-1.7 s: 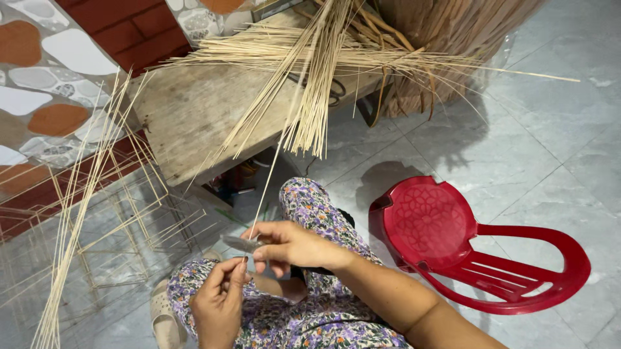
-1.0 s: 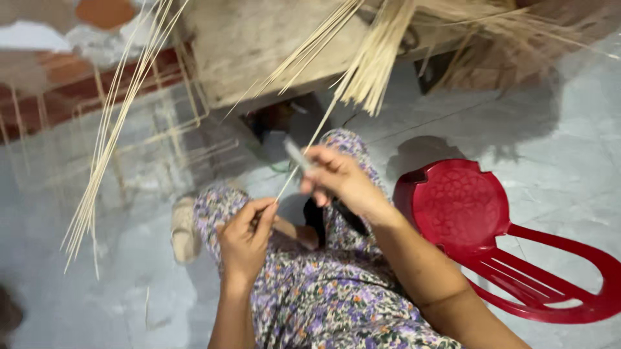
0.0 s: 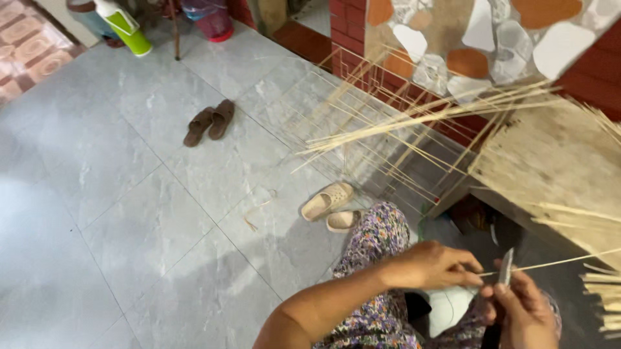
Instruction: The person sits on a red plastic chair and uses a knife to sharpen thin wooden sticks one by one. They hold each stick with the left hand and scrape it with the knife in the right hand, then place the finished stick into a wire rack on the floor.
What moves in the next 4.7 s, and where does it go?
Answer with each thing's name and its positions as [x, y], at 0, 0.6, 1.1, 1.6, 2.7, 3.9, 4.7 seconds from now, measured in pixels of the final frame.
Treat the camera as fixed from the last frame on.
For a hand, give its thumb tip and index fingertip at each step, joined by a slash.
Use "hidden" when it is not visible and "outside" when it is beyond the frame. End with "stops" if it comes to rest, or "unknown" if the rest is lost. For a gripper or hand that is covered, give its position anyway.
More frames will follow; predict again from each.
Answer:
black-handled knife: [501, 296] [517, 279] [525, 292] [500, 298] [563, 324] [518, 308] [541, 321]
thin wooden stick: [524, 269] [477, 266] [496, 267] [468, 263] [455, 262] [418, 254] [468, 256]
left hand: [474, 284]/[474, 272] [440, 264]/[442, 257] [466, 268]/[469, 268] [467, 263]/[473, 263] [450, 262]/[455, 260] [441, 257]/[447, 254] [446, 252]/[450, 251]
right hand: [499, 289]/[499, 266] [515, 288]/[514, 268] [526, 283]/[524, 264] [502, 277]/[501, 256] [573, 300]/[574, 281] [524, 287]/[522, 263] [565, 295]/[567, 272]

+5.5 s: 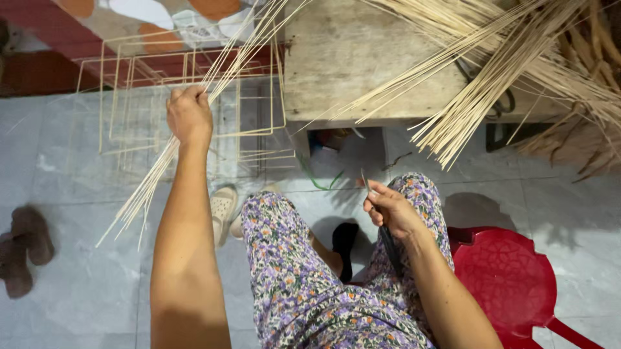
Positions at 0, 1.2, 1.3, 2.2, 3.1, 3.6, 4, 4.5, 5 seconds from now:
black-handled knife: [380, 221] [375, 213] [375, 211] [378, 222] [370, 228] [361, 247] [371, 235] [360, 246] [367, 245]
thin wooden stick: hidden [408, 72] [409, 71] [350, 114] [365, 180] [367, 183] [349, 206] [361, 199] [332, 233]
left hand: [205, 96]/[203, 91] [360, 113]/[357, 109] [358, 108]/[355, 106] [278, 174]/[280, 170] [318, 243]/[311, 214] [339, 240]/[340, 227] [284, 252]/[289, 244] [323, 242]/[329, 235] [322, 246]/[329, 236]
right hand: [372, 192]/[360, 182] [366, 190]/[356, 183] [366, 191]/[355, 185] [370, 196]/[358, 185] [359, 202]/[351, 195] [350, 226]/[341, 210] [361, 217]/[352, 200] [348, 233]/[340, 215] [356, 229]/[349, 210]

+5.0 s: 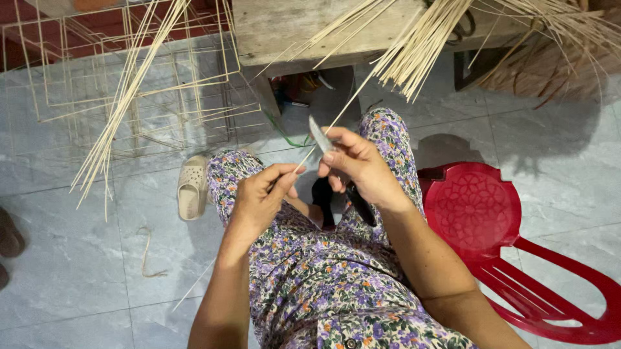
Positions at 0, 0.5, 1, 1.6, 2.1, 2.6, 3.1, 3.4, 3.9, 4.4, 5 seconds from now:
black-handled knife: [340, 170] [360, 153] [362, 154] [337, 170] [380, 152] [364, 158] [427, 132] [406, 164] [406, 139] [359, 169] [349, 168]
thin wooden stick: [304, 162] [297, 168] [294, 172] [289, 154] [289, 157] [298, 174] [294, 177] [295, 167] [295, 172] [302, 161] [308, 156]
left hand: [295, 177]/[301, 167] [290, 178]/[296, 171] [290, 178]/[294, 169] [285, 163]/[287, 150] [282, 171]/[286, 159] [293, 181]/[299, 172] [281, 189]/[285, 181] [287, 176]/[293, 170] [283, 184]/[288, 177] [300, 166]/[305, 158] [298, 166]/[296, 161]
right hand: [326, 154]/[318, 137] [350, 135]/[340, 114] [354, 133]/[342, 112] [329, 158]/[326, 110] [381, 124]/[393, 76] [356, 143]/[344, 120] [431, 96]/[427, 70] [396, 124]/[395, 81] [405, 109]/[396, 87] [350, 164]/[335, 127] [339, 156]/[327, 137]

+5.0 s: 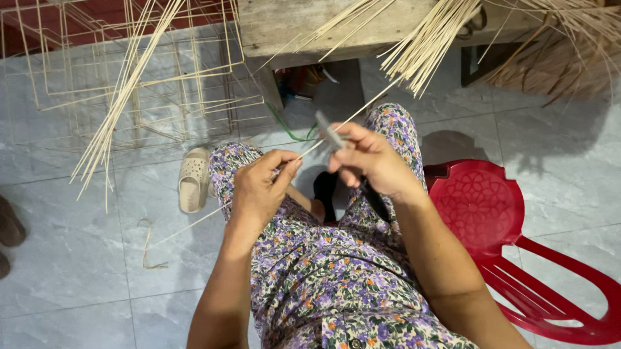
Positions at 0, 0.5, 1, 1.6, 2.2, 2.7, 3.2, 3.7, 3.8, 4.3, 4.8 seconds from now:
black-handled knife: [350, 165] [360, 161] [400, 130] [436, 120] [351, 153] [383, 131] [351, 147] [367, 129] [349, 150] [334, 163] [341, 156]
thin wooden stick: [309, 151] [314, 147] [288, 166] [273, 160] [312, 142] [315, 133] [336, 110] [339, 108] [328, 111] [337, 103] [333, 108]
left hand: [298, 162]/[296, 156] [294, 161]/[295, 159] [277, 174]/[279, 169] [268, 167]/[270, 163] [288, 165]/[290, 162] [285, 163]/[287, 160] [284, 162]/[288, 156] [290, 163]/[296, 157] [293, 158]/[299, 152] [292, 155]/[296, 150] [299, 153]/[304, 146]
right hand: [340, 152]/[328, 132] [347, 153]/[334, 124] [392, 106]/[385, 91] [441, 80]/[446, 50] [339, 144]/[328, 119] [373, 104]/[364, 80] [335, 137]/[322, 112] [355, 109]/[346, 84] [335, 137]/[324, 114] [321, 154]/[307, 130] [331, 140]/[317, 118]

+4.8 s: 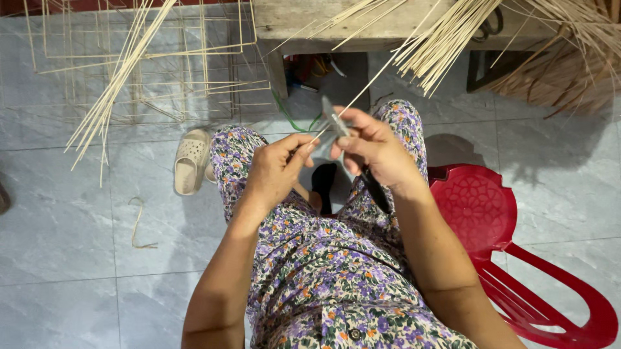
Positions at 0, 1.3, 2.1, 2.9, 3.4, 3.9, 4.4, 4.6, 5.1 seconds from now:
black-handled knife: [354, 153] [350, 154] [373, 132] [355, 149] [391, 127] [410, 128] [358, 143] stops
thin wooden stick: [351, 104] [342, 115] [329, 126] [352, 99] [322, 134] [198, 131] [140, 46] [152, 29] hidden
left hand: [313, 146]/[317, 140] [300, 162]/[311, 161] [284, 168]/[292, 163] [301, 162]/[306, 148] [278, 171]/[291, 164] [189, 151]/[195, 140] [167, 13]/[168, 0] [177, 0]/outside outside
right hand: [346, 136]/[334, 112] [339, 141]/[328, 125] [364, 110]/[357, 91] [343, 128]/[335, 112] [386, 100]/[381, 83] [417, 95]/[420, 76] [350, 119]/[348, 109] [350, 121]/[348, 112] [347, 119]/[349, 105]

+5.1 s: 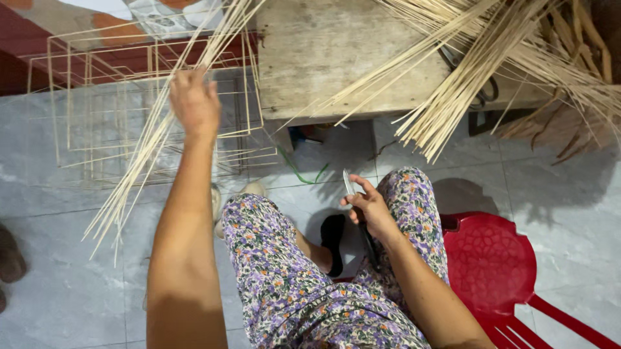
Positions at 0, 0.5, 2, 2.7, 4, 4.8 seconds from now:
black-handled knife: [360, 218] [352, 215] [370, 221] [305, 284] [374, 325] [372, 323]
thin wooden stick: hidden [394, 68] [352, 169] [227, 251] [343, 267] [344, 266]
left hand: [214, 85]/[206, 68] [345, 117]/[343, 105] [265, 245]/[269, 244] outside [339, 276]/[338, 268] [341, 273]/[338, 269]
right hand: [350, 197]/[351, 180] [344, 198]/[340, 189] [364, 202]/[358, 172] [286, 280]/[264, 250] [379, 306]/[354, 255] [375, 304]/[354, 253]

